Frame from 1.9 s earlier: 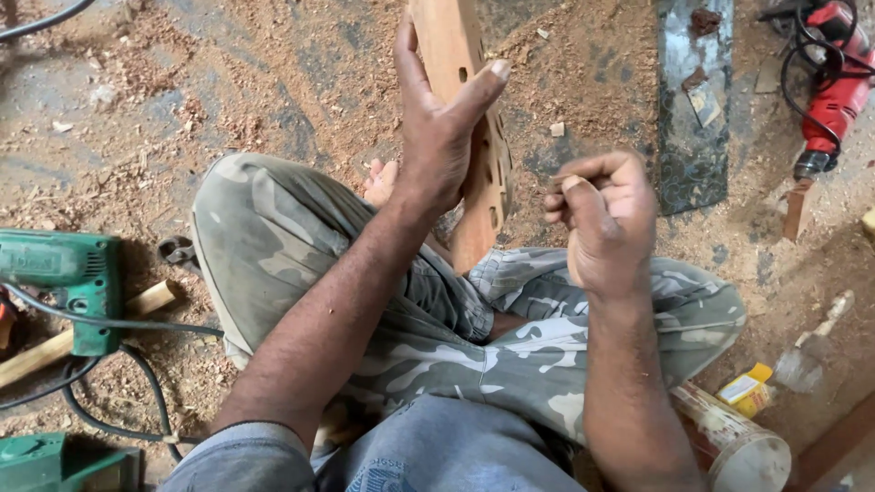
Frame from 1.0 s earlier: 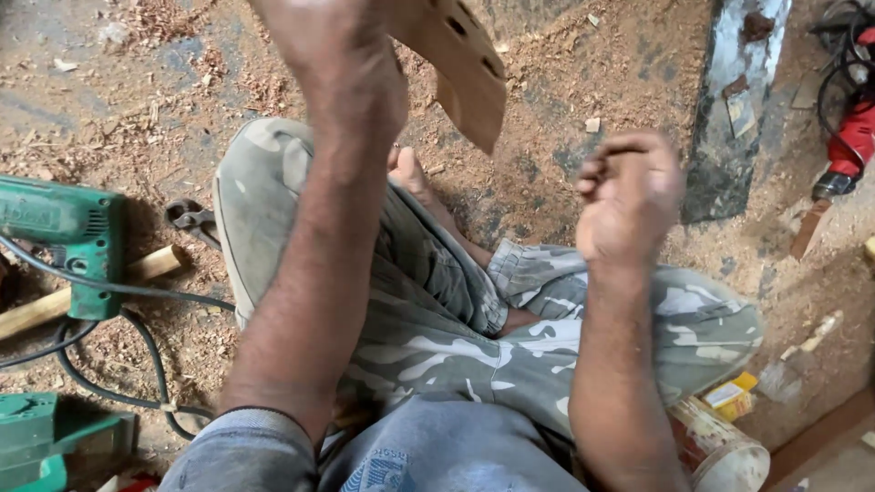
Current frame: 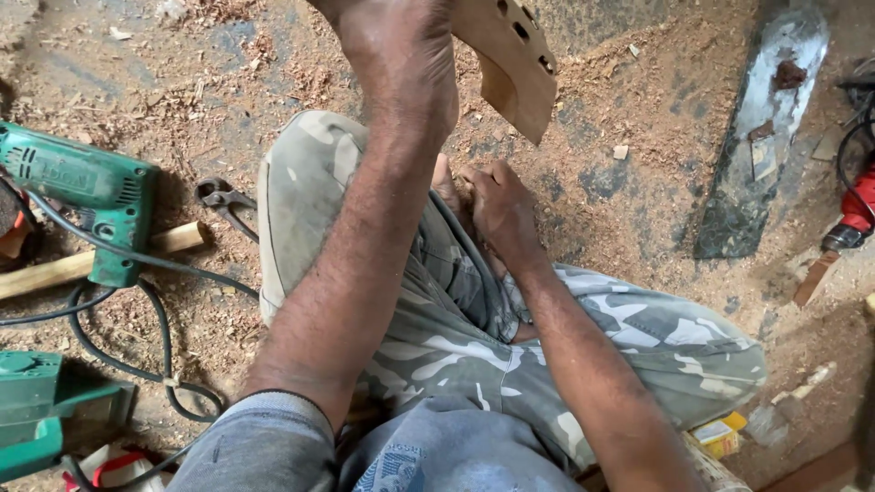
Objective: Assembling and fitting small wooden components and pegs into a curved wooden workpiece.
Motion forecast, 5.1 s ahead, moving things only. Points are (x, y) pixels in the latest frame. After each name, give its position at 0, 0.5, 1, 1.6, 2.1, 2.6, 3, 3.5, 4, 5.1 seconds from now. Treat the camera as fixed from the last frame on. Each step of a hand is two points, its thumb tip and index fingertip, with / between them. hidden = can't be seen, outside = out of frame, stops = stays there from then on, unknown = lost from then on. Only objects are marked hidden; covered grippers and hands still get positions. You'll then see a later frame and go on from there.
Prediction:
curved wooden workpiece with holes: (492, 41) (486, 42) (468, 12) (461, 17) (474, 30) (479, 57) (487, 47) (506, 56) (463, 18) (474, 18)
small wooden peg: (463, 180) (548, 164) (556, 90) (563, 97) hidden hidden hidden hidden hidden hidden
thin wooden peg: hidden hidden hidden hidden hidden hidden hidden (635, 145) (575, 109) (578, 120)
left hand: (473, 2)/outside outside (527, 8)/outside outside outside outside outside outside outside (538, 17)/outside
right hand: (474, 183)/(468, 174) (553, 161)/(560, 160) (564, 98)/(575, 94) (558, 100)/(587, 75) (514, 129)/(546, 76) (532, 127)/(564, 79) (465, 186)/(464, 185) (634, 150)/(638, 143) (577, 118)/(590, 117) (590, 127)/(600, 128)

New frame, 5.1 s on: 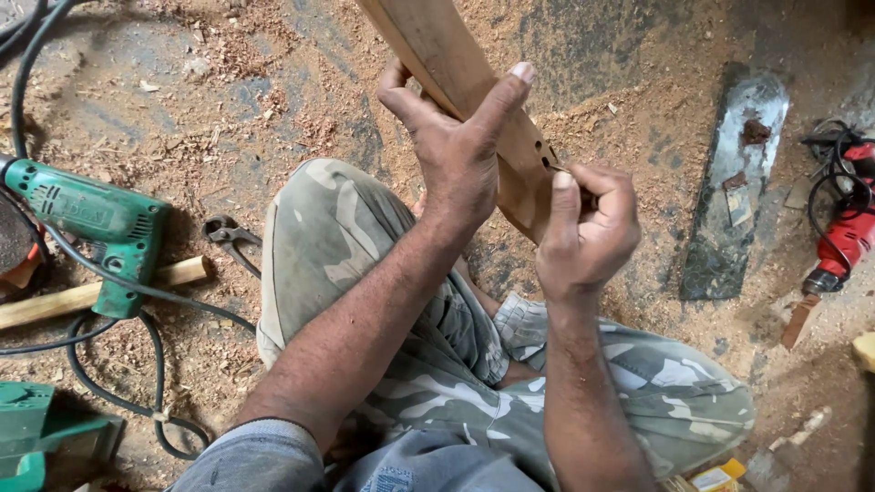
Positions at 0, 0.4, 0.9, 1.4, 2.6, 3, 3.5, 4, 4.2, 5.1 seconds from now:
curved wooden workpiece with holes: (462, 82) (439, 80) (451, 81) (462, 81) (540, 114) (533, 115) (528, 113) (540, 113) (538, 114) (540, 142)
thin wooden peg: (555, 168) (613, 196) (561, 168) (554, 174) (571, 209) (562, 201) (559, 205) (558, 208) (559, 212) hidden
left hand: (515, 84)/(411, 55) (500, 70)/(420, 54) (512, 83)/(418, 55) (524, 93)/(420, 60) (540, 148)/(574, 83) (541, 143)/(549, 143) (541, 140)/(547, 139) (545, 141)/(566, 141) (544, 144)/(563, 142) (570, 148)/(529, 102)
right hand: (566, 174)/(575, 175) (625, 205)/(627, 189) (568, 178)/(574, 178) (563, 178)/(574, 167) (588, 209)/(595, 199) (570, 202)/(573, 184) (570, 215)/(570, 201) (578, 233)/(593, 217) (566, 242)/(572, 218) (551, 262)/(565, 212)

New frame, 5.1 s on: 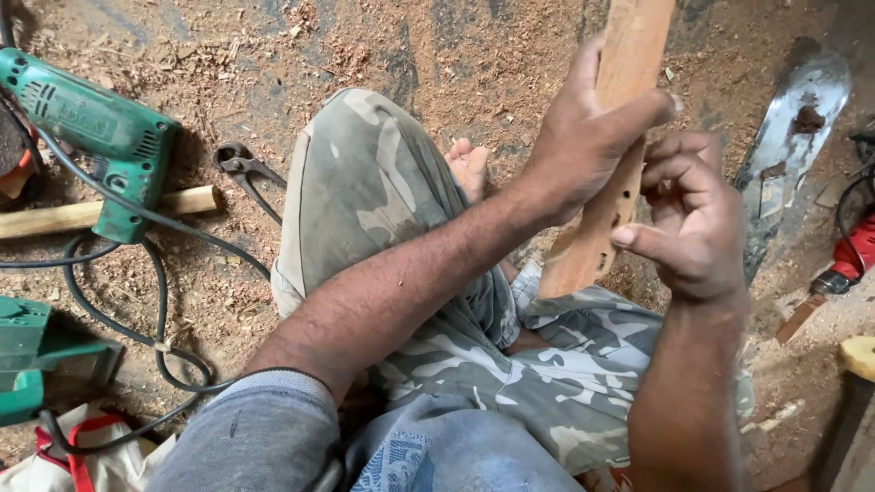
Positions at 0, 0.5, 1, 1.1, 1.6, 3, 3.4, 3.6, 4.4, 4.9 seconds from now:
curved wooden workpiece with holes: (622, 96) (656, 78) (680, 98) (684, 103) (702, 71) (673, 114) (650, 102) (649, 112) (614, 54) (572, 42)
small wooden chip: hidden hidden hidden hidden hidden hidden (734, 198) (732, 201) (653, 134) (595, 123)
left hand: (664, 105)/(614, 48) (644, 113)/(694, 64) (669, 118)/(740, 79) (665, 122)/(743, 88) (701, 103)/(716, 80) (649, 82)/(710, 109) (629, 65)/(679, 100) (629, 64)/(681, 98) (605, 66)/(610, 63) (592, 31)/(582, 19)
right hand: (620, 233)/(637, 179) (571, 261)/(647, 193) (672, 305)/(720, 250) (661, 292)/(699, 248) (630, 250)/(630, 237) (719, 205)/(710, 204) (726, 204)/(726, 197) (723, 206)/(726, 200) (658, 141)/(656, 138) (601, 123)/(602, 118)

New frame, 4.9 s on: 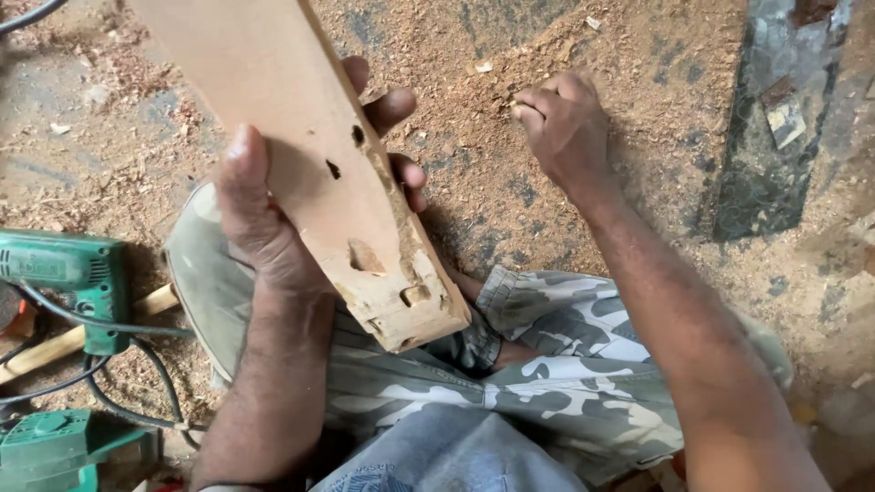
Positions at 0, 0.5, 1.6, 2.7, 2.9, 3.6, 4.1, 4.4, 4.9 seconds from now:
curved wooden workpiece with holes: (294, 123) (282, 168) (302, 156) (297, 149) (303, 149) (278, 145) (222, 127) (161, 104) (193, 79)
small wooden chip: (518, 109) (514, 135) (449, 252) (446, 253) (454, 246) (437, 241) (408, 250) (389, 234) (396, 223)
pale wooden sliver: hidden hidden hidden hidden hidden hidden (592, 26) (592, 26) (589, 84)
left hand: (242, 141)/(341, 73) (180, 162)/(331, 106) (269, 194)/(343, 103) (282, 197)/(341, 96) (294, 198)/(350, 100) (252, 183)/(320, 96) (194, 176)/(266, 81) (162, 166)/(239, 86) (176, 142)/(256, 70)
right hand: (525, 108)/(525, 101) (522, 134)/(526, 128) (452, 264)/(464, 253) (459, 259)/(460, 243) (468, 254)/(471, 236) (433, 281)/(440, 247) (576, 150)/(576, 125) (585, 65)/(583, 42) (596, 86)/(600, 79)

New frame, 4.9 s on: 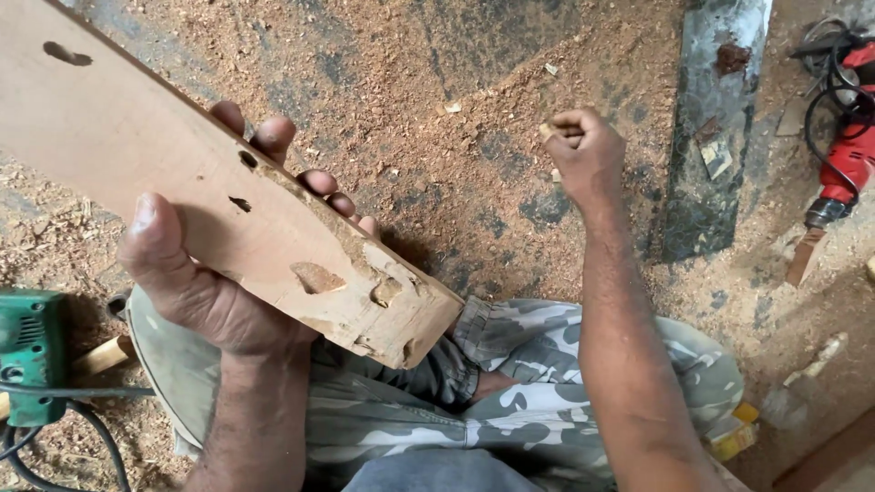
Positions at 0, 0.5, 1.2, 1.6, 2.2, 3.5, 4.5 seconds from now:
curved wooden workpiece with holes: (171, 157) (142, 154) (76, 147) (79, 135) (183, 204) (178, 227) (176, 257)
small wooden chip: (386, 290) (380, 291) (363, 298) (366, 289) (361, 273) (371, 349) (365, 384)
pale wooden sliver: (550, 131) (548, 122) (564, 136) (555, 143) (623, 290) (470, 199) (389, 456)
left hand: (156, 230)/(234, 139) (134, 218)/(215, 118) (103, 218)/(196, 119) (114, 208)/(208, 119) (138, 231)/(223, 168) (102, 286)/(219, 147) (89, 323)/(218, 162)
right hand: (554, 131)/(558, 124) (551, 129)/(544, 113) (560, 130)/(551, 129) (547, 150)/(539, 138) (608, 285)/(618, 263) (480, 194)/(485, 177) (432, 411)/(443, 397)

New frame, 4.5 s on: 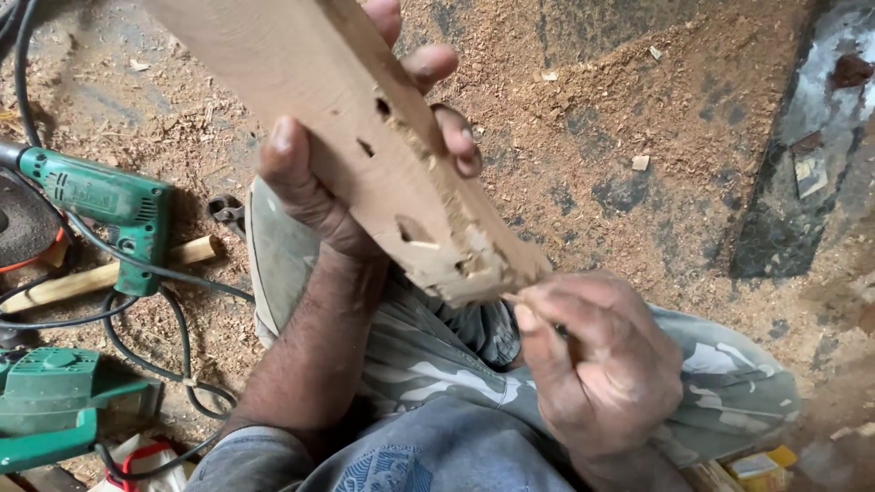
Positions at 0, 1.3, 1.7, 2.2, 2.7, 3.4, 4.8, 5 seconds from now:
curved wooden workpiece with holes: (342, 109) (449, 140) (479, 140) (513, 157) (492, 147) (319, 132) (373, 98) (377, 97)
pale wooden sliver: (513, 298) (507, 191) (535, 188) hidden hidden hidden hidden hidden
left hand: (277, 141)/(387, 37) (398, 81)/(436, 81) (449, 71)/(431, 73) (494, 78)/(461, 68) (407, 96)/(474, 60) (193, 133)/(303, 76) (359, 139)/(406, 37) (364, 134)/(411, 45)
right hand: (523, 306)/(540, 291) (512, 200)/(512, 182) (538, 186)/(533, 176) (578, 194)/(562, 178) (687, 215)/(684, 196) (538, 219)/(537, 206) (501, 222)/(518, 210) (499, 218)/(511, 207)

